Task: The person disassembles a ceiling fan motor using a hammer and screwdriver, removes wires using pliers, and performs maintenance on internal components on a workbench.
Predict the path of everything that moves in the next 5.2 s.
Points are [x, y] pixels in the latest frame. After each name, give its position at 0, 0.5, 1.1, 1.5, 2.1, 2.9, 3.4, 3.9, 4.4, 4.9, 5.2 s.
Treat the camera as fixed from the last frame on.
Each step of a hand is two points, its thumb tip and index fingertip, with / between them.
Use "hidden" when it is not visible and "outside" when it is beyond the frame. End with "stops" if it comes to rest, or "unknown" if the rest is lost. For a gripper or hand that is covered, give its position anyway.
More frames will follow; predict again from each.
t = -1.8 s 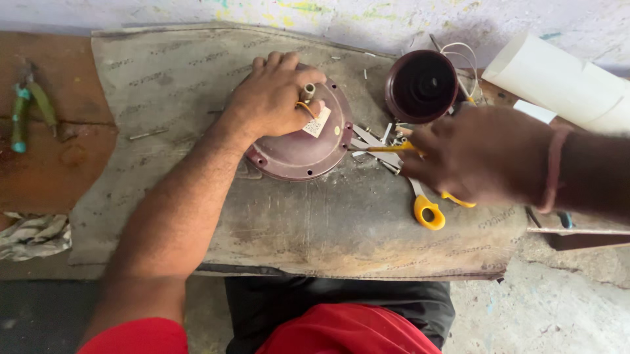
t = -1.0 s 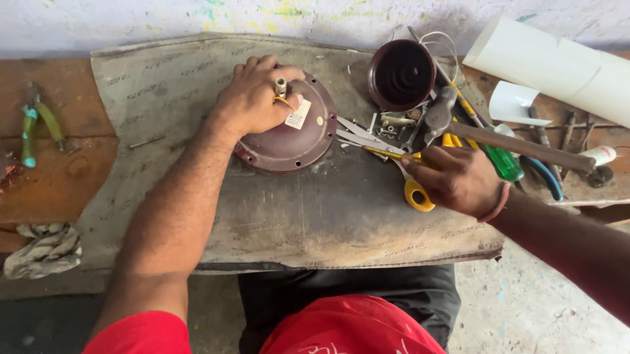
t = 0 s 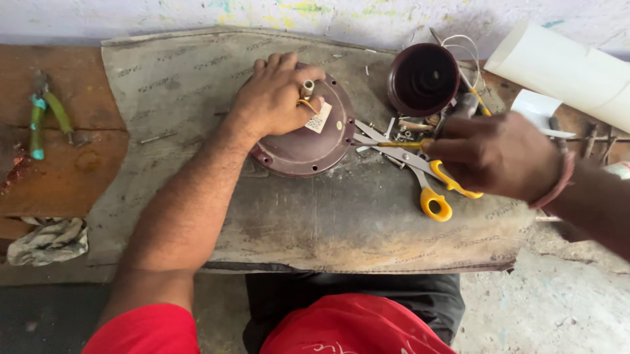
maroon ceiling fan motor: [302, 124] [302, 122] [311, 115] [301, 113] [411, 139] [402, 153] [410, 133] [410, 132] [411, 128] stops
yellow screwdriver: [411, 145] [480, 201] outside [618, 253] [629, 258] outside stops
hammer with wooden handle: [461, 114] [461, 114] [461, 114] [461, 114] [461, 114] [539, 138] [582, 212] [519, 225] [561, 248] [580, 268] [618, 292]
left hand: [318, 105]/[320, 75] [307, 95]/[311, 71] [295, 100]/[296, 38] [290, 39]/[271, 47] [391, 137]/[371, 99] [371, 162]/[368, 88] [381, 143]/[368, 79] [383, 144]/[368, 81] [381, 143]/[364, 82] [386, 144]/[369, 81] [382, 137]/[363, 76]
right hand: [445, 149]/[429, 150] [429, 169]/[432, 168] [461, 163]/[466, 149] [459, 169]/[458, 154] [464, 162]/[473, 158] [508, 124]/[515, 122] [514, 186]/[498, 184] [451, 197]/[446, 194] [465, 199]/[439, 190] [460, 197]/[428, 190] [460, 193]/[428, 194]

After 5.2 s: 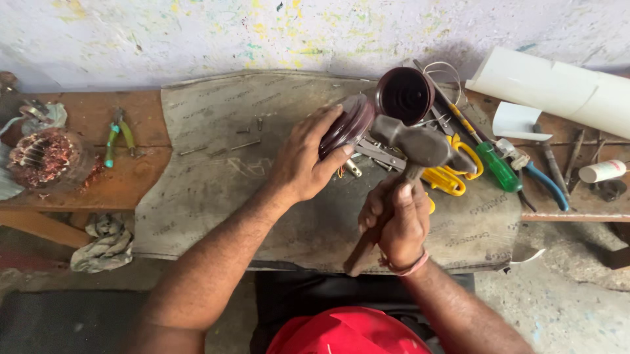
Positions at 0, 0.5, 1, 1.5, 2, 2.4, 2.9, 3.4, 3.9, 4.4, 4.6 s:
yellow screwdriver: [435, 177] [435, 177] [435, 177] [424, 170] [417, 156] [411, 160] stops
hammer with wooden handle: [404, 183] [473, 175] [498, 162] [494, 175] [494, 175] [494, 175] [494, 175] [494, 175] [501, 163] [526, 205] [502, 204]
steel chisel rod: [551, 159] [551, 159] [551, 159] [551, 159] [551, 159] [551, 159] [613, 127] [451, 151] [438, 137] [446, 142] [450, 143]
left hand: [349, 149]/[334, 107] [372, 141]/[344, 102] [354, 153]/[342, 103] [277, 143]/[275, 127] [279, 163]/[278, 148] [284, 164]/[284, 149] [331, 155]/[336, 144] [497, 174]/[507, 141] [457, 145]/[453, 137] [458, 155]/[445, 149] [461, 156]/[445, 144]
right hand: [403, 184]/[384, 190] [457, 175]/[470, 168] [470, 162]/[469, 148] [447, 179]/[449, 164] [420, 162]/[429, 148] [561, 159]/[568, 160] [598, 136]/[604, 139] [479, 163]/[488, 153] [487, 159]/[499, 162] [519, 200]/[526, 191] [495, 194]/[497, 184]

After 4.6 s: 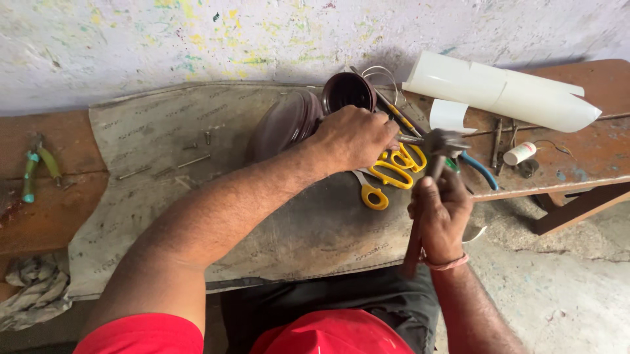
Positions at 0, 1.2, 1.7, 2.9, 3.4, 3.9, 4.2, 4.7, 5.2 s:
maroon ceiling fan motor: [286, 125] [286, 125] [286, 125] [286, 125] [286, 125] [272, 144] [257, 136] [270, 117] [267, 124]
hammer with wooden handle: [429, 185] [439, 197] [493, 196] [440, 175] [424, 166] [425, 170] [425, 170] [425, 170] [424, 164]
steel chisel rod: [384, 135] [374, 140] [372, 138] [255, 91] [228, 130] [206, 155] [192, 170] [247, 148] [364, 168]
left hand: [397, 146]/[382, 137] [389, 152]/[380, 143] [388, 148]/[376, 141] [279, 94]/[271, 101] [245, 117]/[243, 129] [272, 95]/[274, 112] [235, 107]/[242, 127] [274, 158]/[262, 160] [368, 169]/[382, 153]
right hand: [428, 177]/[429, 168] [433, 188]/[442, 180] [496, 178]/[505, 171] [416, 176]/[416, 156] [385, 164]/[392, 139] [246, 195]/[302, 136] [285, 130]/[276, 127] [302, 82]/[284, 99] [400, 151]/[410, 145]

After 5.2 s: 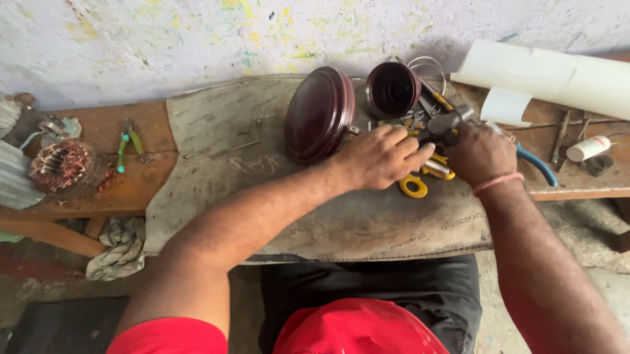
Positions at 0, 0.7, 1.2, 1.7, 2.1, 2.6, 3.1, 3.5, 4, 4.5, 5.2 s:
hammer with wooden handle: [474, 157] [526, 139] [458, 150] [453, 144] [488, 150] [471, 163] [463, 166] [428, 161] [417, 162] [461, 170] [485, 168]
steel chisel rod: [408, 157] [397, 115] [398, 96] [404, 99] [402, 99] [402, 96] [390, 111] [391, 106] [372, 99] [380, 102] [379, 104]
left hand: [412, 160]/[428, 145] [396, 122]/[388, 113] [389, 98]/[383, 103] [392, 98]/[387, 102] [391, 99]/[386, 103] [387, 96]/[384, 101] [380, 109]/[376, 112] [380, 106]/[377, 108] [363, 99]/[360, 101] [369, 105]/[366, 107] [368, 106]/[366, 107]
right hand: [450, 146]/[461, 140] [523, 130]/[522, 120] [449, 151]/[453, 133] [449, 142]/[457, 124] [492, 146]/[494, 142] [465, 160]/[473, 145] [462, 162]/[468, 142] [429, 155]/[439, 135] [417, 161]/[421, 150] [459, 162]/[464, 150] [509, 150]/[491, 152]

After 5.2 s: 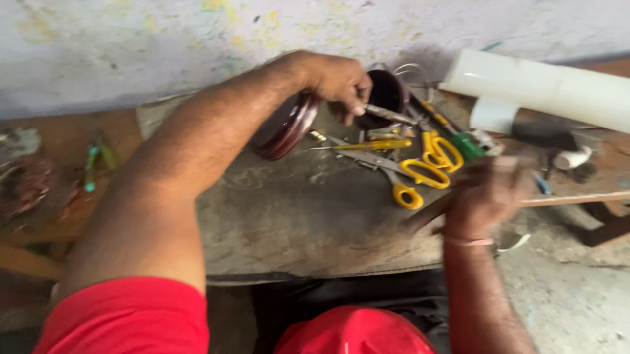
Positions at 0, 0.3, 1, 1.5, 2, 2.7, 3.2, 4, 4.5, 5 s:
maroon ceiling fan motor: [285, 125] [285, 125] [285, 125] [285, 125] [285, 114] [301, 117] [290, 120] [287, 117] [284, 118] [278, 116]
hammer with wooden handle: [487, 177] [412, 170] [482, 162] [470, 170] stops
steel chisel rod: [372, 109] [354, 101] [234, 92] [238, 87] [250, 105] [274, 64] [359, 83] [371, 109] stops
left hand: [362, 111]/[359, 112] [345, 106]/[342, 105] [244, 95]/[241, 103] [246, 93]/[247, 103] [256, 115]/[251, 128] [284, 68]/[287, 86] [358, 90]/[360, 93] [360, 111]/[356, 112] [356, 111]/[353, 110] [354, 108]/[353, 108]
right hand: [509, 157]/[489, 158] [410, 162]/[413, 152] [464, 157]/[465, 141] [278, 171]/[312, 112] [325, 74]/[302, 94] [287, 140]/[312, 103] [289, 131]/[307, 106] [291, 131]/[304, 113] [291, 132]/[305, 115] [306, 142]/[320, 123]

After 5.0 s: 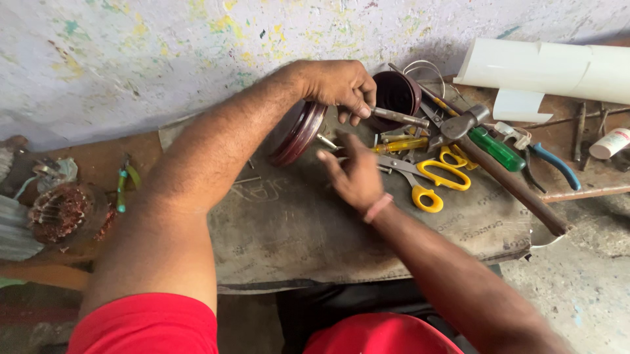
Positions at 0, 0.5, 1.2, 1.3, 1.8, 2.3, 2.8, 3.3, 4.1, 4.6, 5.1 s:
maroon ceiling fan motor: [296, 132] [296, 132] [296, 132] [296, 132] [296, 132] [296, 132] [296, 132] [296, 132] [296, 132] [296, 132] [270, 115]
hammer with wooden handle: [497, 170] [496, 163] [458, 174] [461, 173] [460, 165] [485, 183] [441, 159] [506, 174] [492, 152] [513, 141] [502, 144]
steel chisel rod: [380, 112] [381, 105] [379, 105] [378, 107] [361, 104] [366, 109] [353, 99] [355, 103] [346, 99] [347, 163] [341, 163]
left hand: [367, 114]/[366, 114] [367, 109]/[367, 109] [366, 108]/[365, 107] [366, 108]/[365, 107] [352, 101]/[351, 102] [355, 112]/[354, 111] [345, 108]/[346, 107] [343, 108]/[341, 109] [332, 97]/[332, 98] [342, 170]/[336, 167] [282, 136]/[243, 91]
right hand: [320, 153]/[334, 132] [486, 159]/[499, 151] [462, 159]/[444, 169] [473, 157]/[451, 172] [465, 148]/[452, 164] [494, 170]/[472, 178] [449, 154]/[445, 162] [516, 162]/[489, 169] [481, 152]/[485, 154] [492, 150]/[495, 133] [477, 138]/[479, 130]

